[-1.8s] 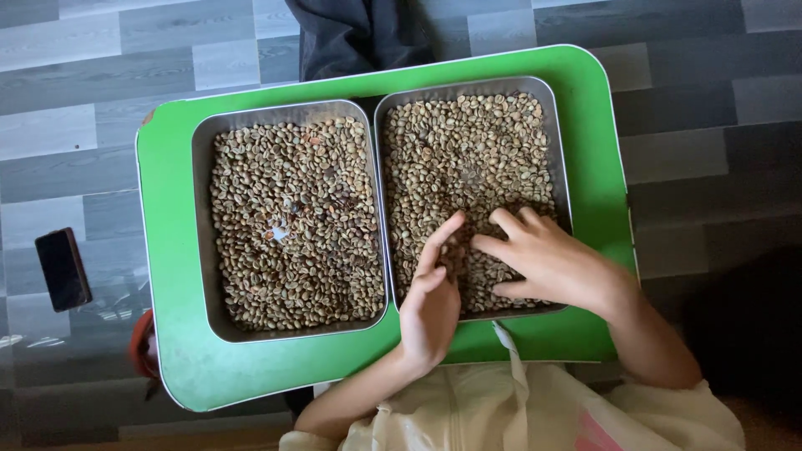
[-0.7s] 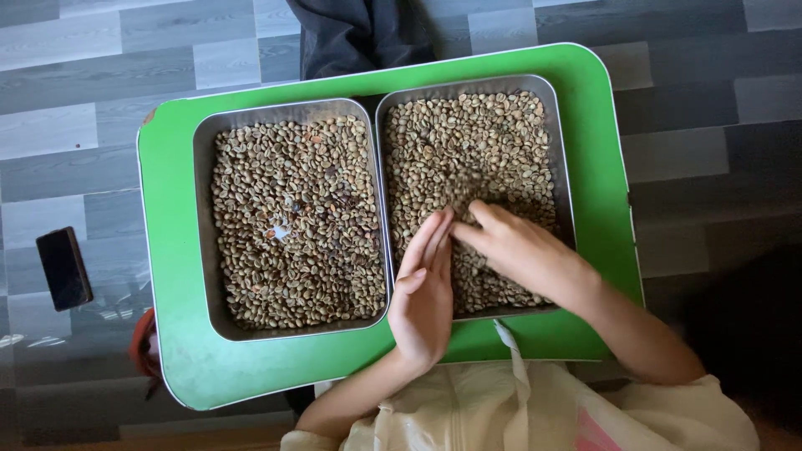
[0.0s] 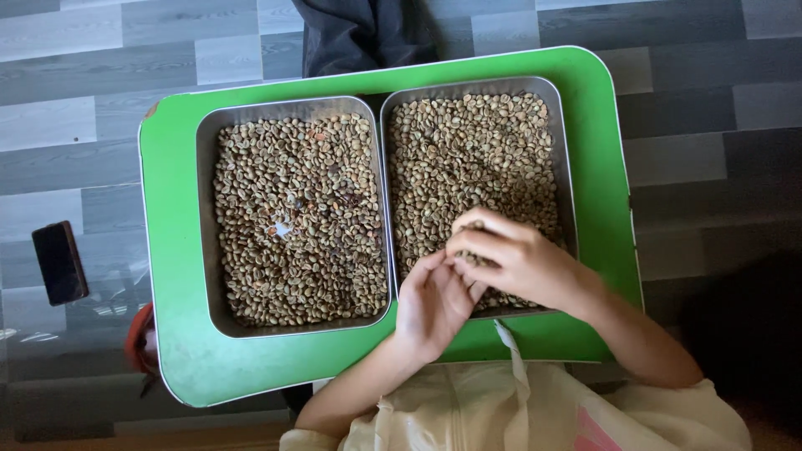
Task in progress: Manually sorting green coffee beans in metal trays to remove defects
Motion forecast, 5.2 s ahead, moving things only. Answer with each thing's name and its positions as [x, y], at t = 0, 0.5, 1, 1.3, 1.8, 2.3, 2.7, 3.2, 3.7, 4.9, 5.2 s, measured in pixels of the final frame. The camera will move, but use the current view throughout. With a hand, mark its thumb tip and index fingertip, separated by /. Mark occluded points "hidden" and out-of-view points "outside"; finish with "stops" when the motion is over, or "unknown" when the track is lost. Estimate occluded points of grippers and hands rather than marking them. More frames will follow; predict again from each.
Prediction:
handful of green coffee beans: [471, 257] [450, 269] [451, 270] [453, 269] [451, 264] [450, 268] [450, 260] [446, 260] [446, 261] [449, 270] [441, 269]
left hand: [440, 251]/[458, 249] [442, 253]/[451, 258] [437, 249]/[452, 246] [433, 247]/[452, 239] [427, 241]/[464, 216] [422, 246]/[458, 212] [425, 243]/[459, 208] [422, 243]/[458, 210] [424, 244]/[458, 211] [427, 257]/[445, 249] [426, 247]/[447, 234]
right hand: [462, 262]/[455, 255] [454, 282]/[442, 280] [468, 270]/[456, 267] [472, 263]/[452, 251] [482, 250]/[462, 234] [469, 257]/[457, 245] [470, 252]/[459, 242] [472, 257]/[460, 252] [472, 256]/[457, 243] [442, 256]/[436, 243] [452, 280]/[434, 258]

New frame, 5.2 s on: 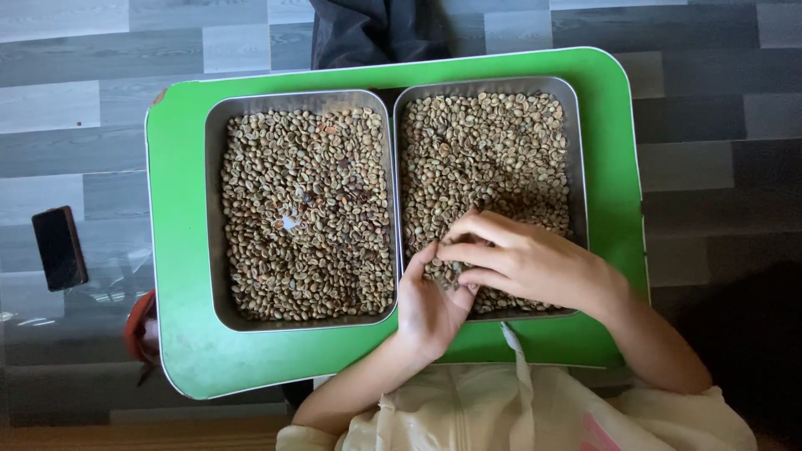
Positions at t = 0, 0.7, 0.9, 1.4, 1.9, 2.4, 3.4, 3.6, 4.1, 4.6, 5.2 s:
handful of green coffee beans: [449, 269] [447, 270] [451, 269] [451, 260] [451, 261] [443, 265] [456, 260] [474, 246] hidden hidden hidden
left hand: [434, 246]/[455, 234] [438, 241]/[472, 213] [439, 237]/[460, 225] [435, 241]/[471, 216] [437, 244]/[470, 220] [434, 245]/[457, 241] [438, 249]/[468, 233] [459, 258]/[480, 218] [443, 264]/[465, 208] [422, 253]/[448, 205] [456, 252]/[503, 231]
right hand: [461, 281]/[444, 258] [448, 290]/[445, 261] [463, 261]/[454, 252] [477, 288]/[465, 280] [483, 257]/[472, 252] [466, 272]/[454, 267] [488, 244]/[482, 238] [515, 203]/[506, 197] [482, 213]/[483, 188] [473, 236]/[469, 217] [528, 173]/[519, 205]

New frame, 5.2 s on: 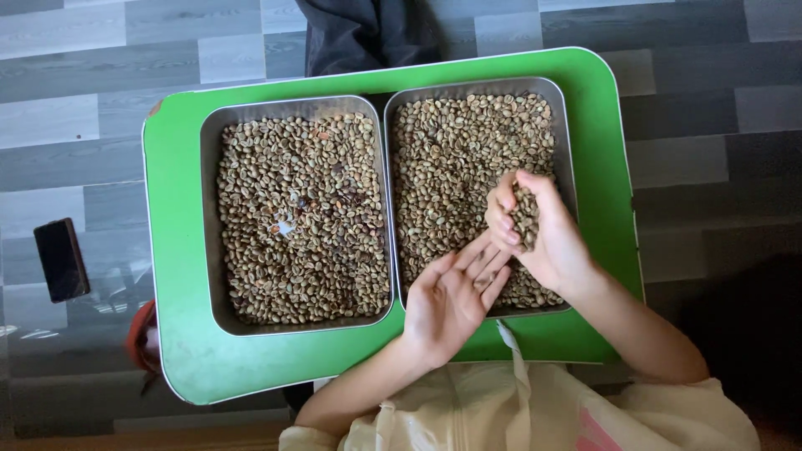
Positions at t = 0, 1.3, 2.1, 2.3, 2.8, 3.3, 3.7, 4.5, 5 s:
handful of green coffee beans: [524, 215] [463, 266] [439, 257] [439, 258] [441, 251] [442, 248] [441, 292] [440, 276] [451, 265]
left hand: [451, 253]/[497, 230] [440, 249]/[468, 235] [421, 241]/[459, 206] [423, 241]/[462, 207] [418, 242]/[459, 207] [418, 243]/[459, 209] [416, 239]/[449, 232] [428, 237]/[456, 228] [426, 239]/[459, 215]
right hand: [519, 173]/[511, 205] [477, 233]/[467, 248] [457, 273]/[452, 270] [456, 273]/[450, 272] [451, 279]/[440, 277] [435, 284]/[435, 281] [373, 248]/[368, 241] [446, 274]/[435, 264] [478, 234]/[464, 233]

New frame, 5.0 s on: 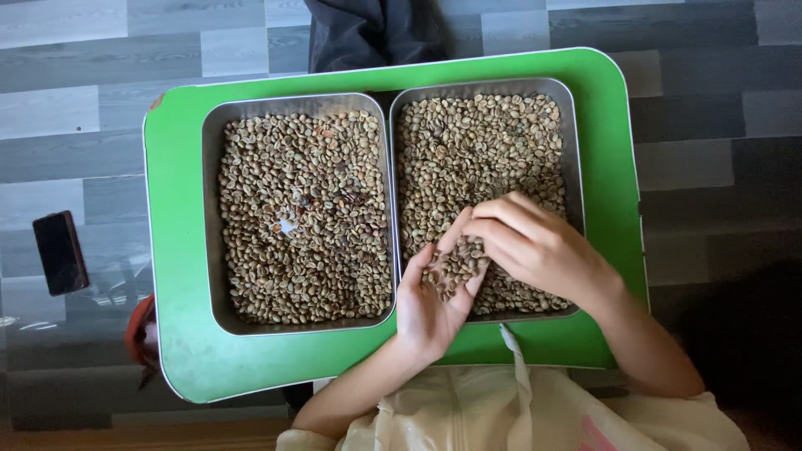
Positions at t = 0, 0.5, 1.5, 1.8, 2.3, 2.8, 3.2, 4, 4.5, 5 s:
handful of green coffee beans: [454, 267] [448, 274] [437, 274] [435, 273] [456, 271] [454, 261] [441, 263] [430, 275] [447, 279] hidden
left hand: [429, 240]/[463, 216] [425, 244]/[463, 214] [433, 250]/[468, 212] [432, 245]/[469, 210] [431, 246]/[455, 234] [422, 243]/[458, 211] [417, 245]/[448, 210] [417, 246]/[451, 213] [416, 255]/[451, 203] [431, 283]/[455, 212]
right hand: [483, 236]/[468, 236] [461, 265]/[450, 253] [441, 283]/[443, 280] [442, 288]/[443, 278] [440, 214]/[415, 199] [481, 238]/[470, 229] [472, 264]/[458, 248] [455, 273]/[444, 264] [483, 215]/[479, 175] [490, 312]/[462, 238]

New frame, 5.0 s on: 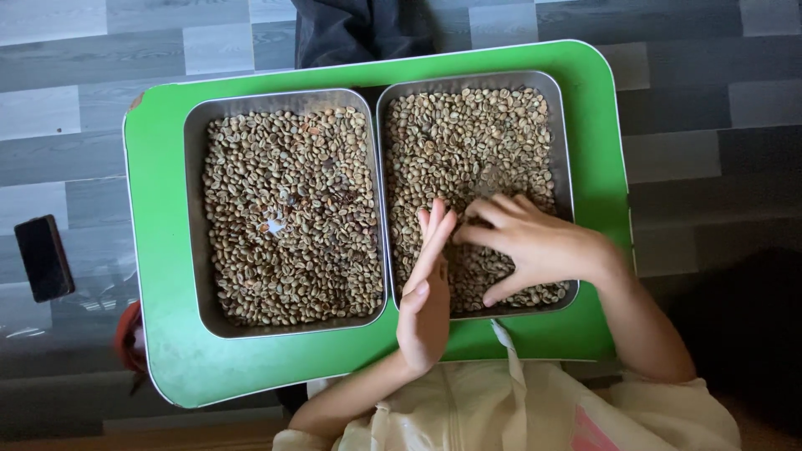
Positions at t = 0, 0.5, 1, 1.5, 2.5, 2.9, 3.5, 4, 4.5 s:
handful of green coffee beans: hidden hidden [521, 163] [485, 230] [455, 259] [454, 257] [445, 256] [445, 265] [439, 265]
left hand: [425, 282]/[448, 211] [449, 284]/[488, 261] [442, 262]/[454, 209] [435, 243]/[469, 220] [431, 245]/[450, 237] [429, 239]/[456, 225] [426, 242]/[457, 216] [429, 243]/[464, 218] [421, 246]/[458, 217]
right hand: [484, 309]/[455, 236] [484, 241]/[486, 245] [506, 163]/[492, 152] [484, 205]/[471, 202] [473, 248]/[454, 241] [480, 245]/[460, 239] [475, 263]/[457, 250] [483, 225]/[473, 218] [475, 272]/[461, 255]

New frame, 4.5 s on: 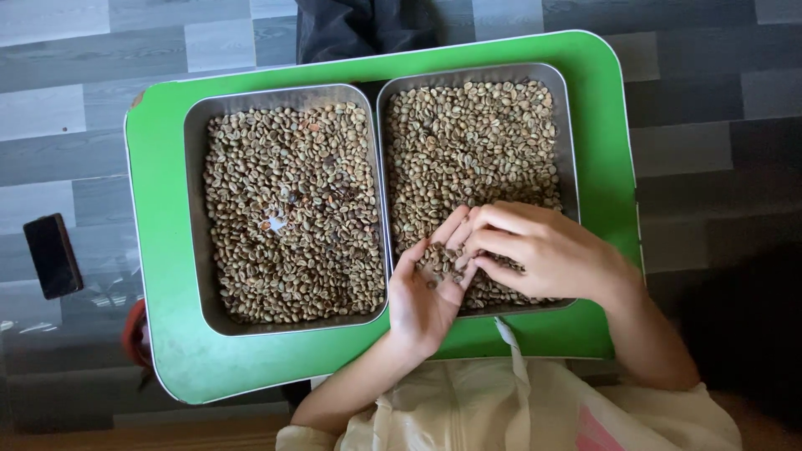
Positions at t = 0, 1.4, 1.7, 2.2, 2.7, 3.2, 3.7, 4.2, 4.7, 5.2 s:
handful of green coffee beans: hidden hidden hidden hidden hidden hidden [472, 229] [468, 227] [469, 238] [445, 264]
left hand: [422, 242]/[460, 212] [411, 256]/[417, 196] [414, 262]/[431, 196] [407, 266]/[404, 199] [413, 259]/[417, 198] [417, 253]/[432, 195] [430, 241]/[455, 247] [432, 239]/[448, 249] [432, 239]/[453, 224] [428, 244]/[442, 242]
right hand: [477, 268]/[463, 251] [516, 285]/[500, 291] [497, 253]/[483, 253] [483, 297]/[443, 256] [498, 281]/[449, 279] [501, 227]/[455, 213] [447, 237]/[446, 244] [477, 198]/[463, 204] [490, 200]/[477, 215] [452, 255]/[443, 255]

